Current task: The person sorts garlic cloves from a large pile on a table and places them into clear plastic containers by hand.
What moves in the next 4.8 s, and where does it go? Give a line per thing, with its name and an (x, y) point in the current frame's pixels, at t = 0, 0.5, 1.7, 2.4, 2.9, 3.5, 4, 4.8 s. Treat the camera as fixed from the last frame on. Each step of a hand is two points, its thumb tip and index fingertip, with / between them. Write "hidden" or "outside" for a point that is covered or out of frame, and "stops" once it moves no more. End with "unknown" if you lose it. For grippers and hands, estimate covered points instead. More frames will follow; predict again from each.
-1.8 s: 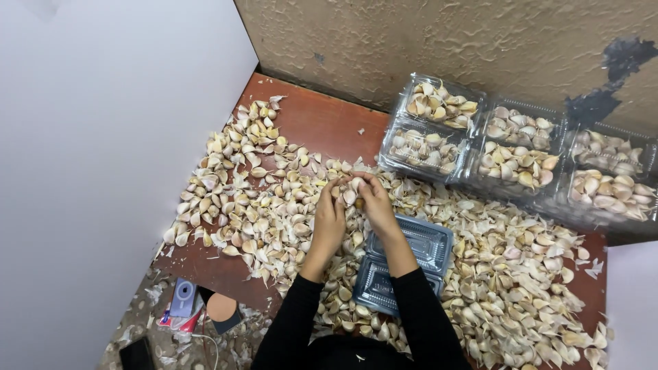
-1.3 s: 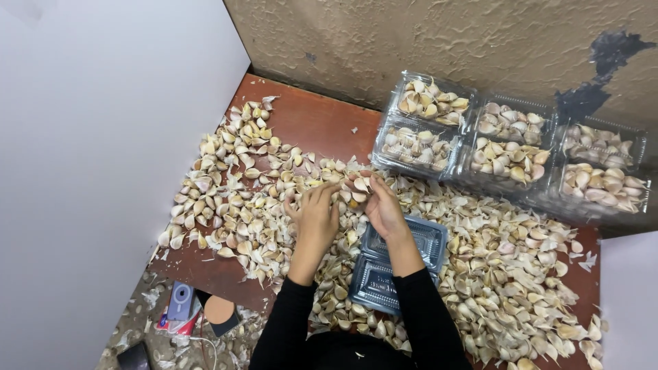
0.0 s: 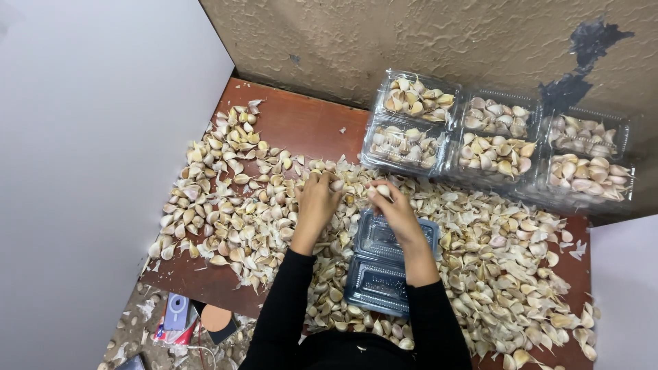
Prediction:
open clear plastic clamshell container: (392, 263) (392, 263) (395, 236) stops
handful of cream garlic cloves: (381, 192) (395, 220) (435, 212) (386, 202) (377, 202) (380, 203) stops
left hand: (343, 197)/(336, 184) (393, 217)/(395, 196) (378, 191)/(396, 181) (373, 197)/(375, 182) (372, 197)/(380, 185) (373, 200)/(376, 180) stops
right hand: (372, 197)/(371, 188) (410, 196)/(390, 197) (431, 205)/(418, 203) (379, 212)/(381, 212) (375, 198)/(383, 219) (405, 214)/(404, 200) (382, 211)/(385, 204) (391, 208)/(396, 202)

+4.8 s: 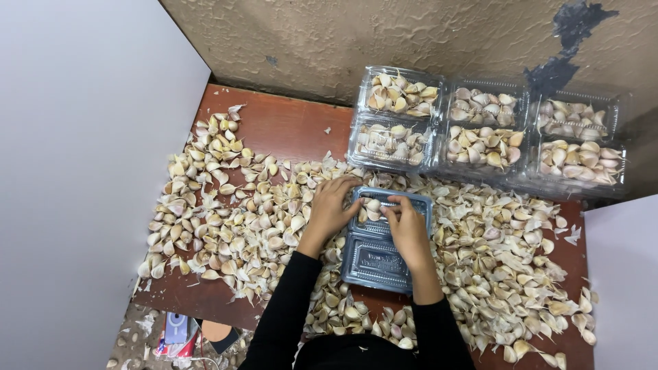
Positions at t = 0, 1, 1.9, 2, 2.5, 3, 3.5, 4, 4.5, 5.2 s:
small bunch of pale garlic cloves: hidden hidden hidden hidden hidden (480, 239) (494, 239) (487, 237) stops
left hand: (362, 202)/(363, 184) (428, 205)/(435, 193) (476, 227)/(474, 218) (477, 225)/(476, 215) (479, 229)/(477, 212) (465, 254)/(481, 237) (501, 254)/(496, 236) (483, 245)/(497, 234) (485, 235)/(481, 226) (493, 246)/(483, 237)
right hand: (383, 211)/(387, 203) (471, 227)/(477, 216) (507, 247)/(508, 239) (513, 253)/(515, 237) (493, 231)/(494, 216) (495, 235)/(483, 236) (501, 242)/(501, 239) (529, 241)/(525, 235) (495, 239)/(490, 238) (500, 236)/(494, 245)

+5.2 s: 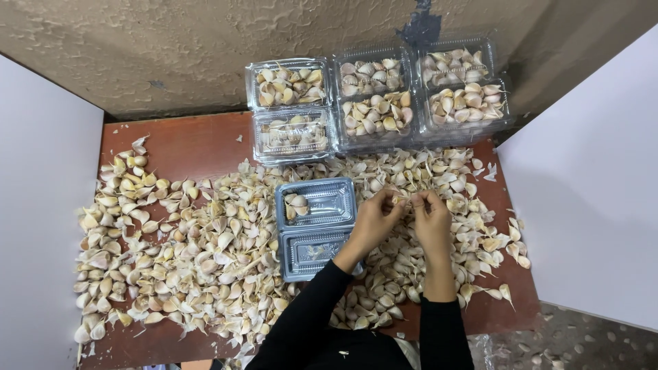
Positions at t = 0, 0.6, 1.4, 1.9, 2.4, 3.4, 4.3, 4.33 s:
small bunch of pale garlic cloves: (399, 200) (360, 194) hidden hidden hidden (402, 197) (387, 208) (387, 208)
left hand: (408, 206)/(401, 201) (373, 193)/(371, 196) (387, 197)/(388, 193) (403, 205)/(397, 191) (399, 193)/(408, 192) (405, 197)/(405, 196) (399, 210)/(404, 201) (398, 210)/(404, 201)
right hand: (413, 195)/(412, 205) (391, 182)/(393, 162) (406, 198)/(404, 185) (435, 187)/(431, 181) (430, 195)/(429, 177) (412, 195)/(408, 202) (426, 195)/(421, 197) (430, 194)/(425, 196)

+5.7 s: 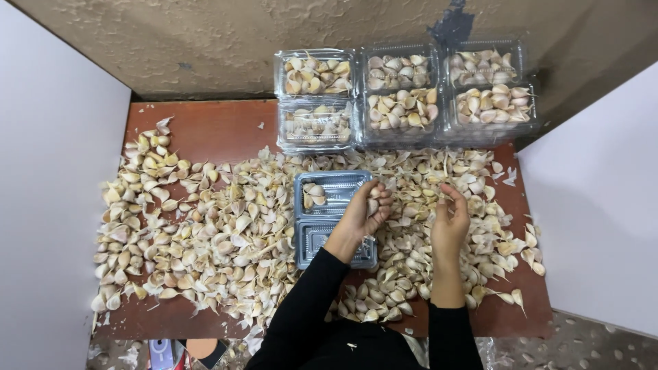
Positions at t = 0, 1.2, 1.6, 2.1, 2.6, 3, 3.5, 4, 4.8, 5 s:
small bunch of pale garlic cloves: (373, 203) (330, 198) (335, 196) (331, 195) (328, 194) (326, 194) (331, 194) (328, 192) hidden hidden
left hand: (376, 179)/(384, 187) (322, 160)/(344, 173) (333, 196)/(329, 172) (311, 210)/(326, 171) (294, 199)/(315, 163) (302, 203)/(321, 174) (297, 206)/(320, 174) (301, 206)/(321, 175) (327, 205)/(324, 175) (328, 204)/(323, 174)
right hand: (438, 203)/(441, 186) (408, 193)/(410, 181) (346, 205)/(343, 188) (334, 209)/(329, 200) (332, 204)/(327, 198) (326, 207)/(318, 201) (331, 209)/(337, 203) (317, 213)/(317, 205) (329, 205)/(332, 186) (327, 205)/(329, 186)

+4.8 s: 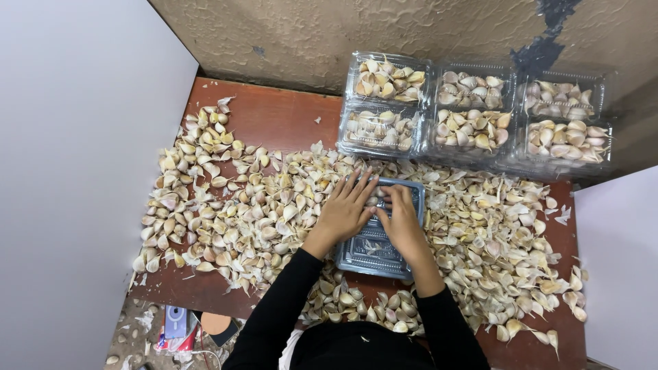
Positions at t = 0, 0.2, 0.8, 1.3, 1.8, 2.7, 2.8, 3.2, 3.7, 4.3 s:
handful of pinkish garlic cloves: hidden hidden hidden hidden hidden (512, 242) (511, 241) (515, 245) (499, 247) (494, 251)
left hand: (375, 211)/(378, 180) (377, 209)/(377, 179) (435, 228)/(442, 221) (462, 212)/(470, 206) (452, 250)/(454, 234) (478, 211)/(488, 213) (480, 208)/(491, 210) (472, 223)/(474, 208) (472, 221)/(478, 225) (481, 212)/(497, 200)
right hand: (377, 211)/(383, 192) (376, 210)/(381, 192) (440, 248)/(447, 216) (487, 214)/(488, 205) (449, 277)/(464, 236) (526, 228)/(509, 216) (528, 229)/(510, 216) (529, 233)/(514, 219) (510, 231)/(507, 231) (506, 227)/(494, 229)

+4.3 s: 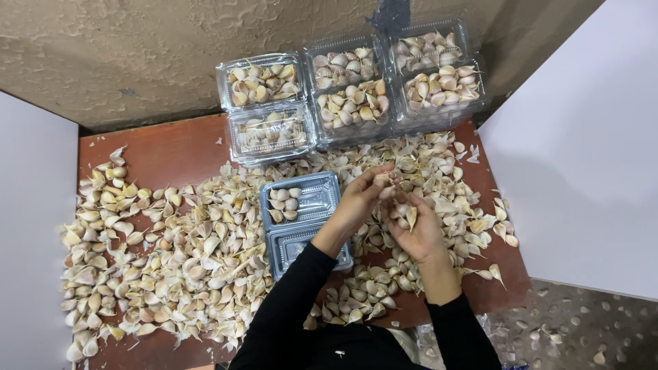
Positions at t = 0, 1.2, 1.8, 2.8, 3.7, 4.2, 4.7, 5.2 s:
handful of pinkish garlic cloves: (405, 215) (362, 203) (315, 196) (307, 199) (302, 199) (300, 205) (310, 204) (306, 208)
left hand: (381, 183)/(393, 166) (306, 198)/(317, 185) (289, 210)/(299, 189) (297, 211)/(299, 190) (290, 209)/(299, 190) (291, 210)/(299, 202) (287, 210)/(295, 188) (287, 205)/(295, 195)
right hand: (409, 188)/(399, 195) (362, 181)/(356, 181) (313, 181)/(306, 180) (299, 209)/(299, 209) (299, 208)/(301, 203) (299, 210)/(300, 203) (319, 208)/(316, 193) (313, 207)/(314, 200)

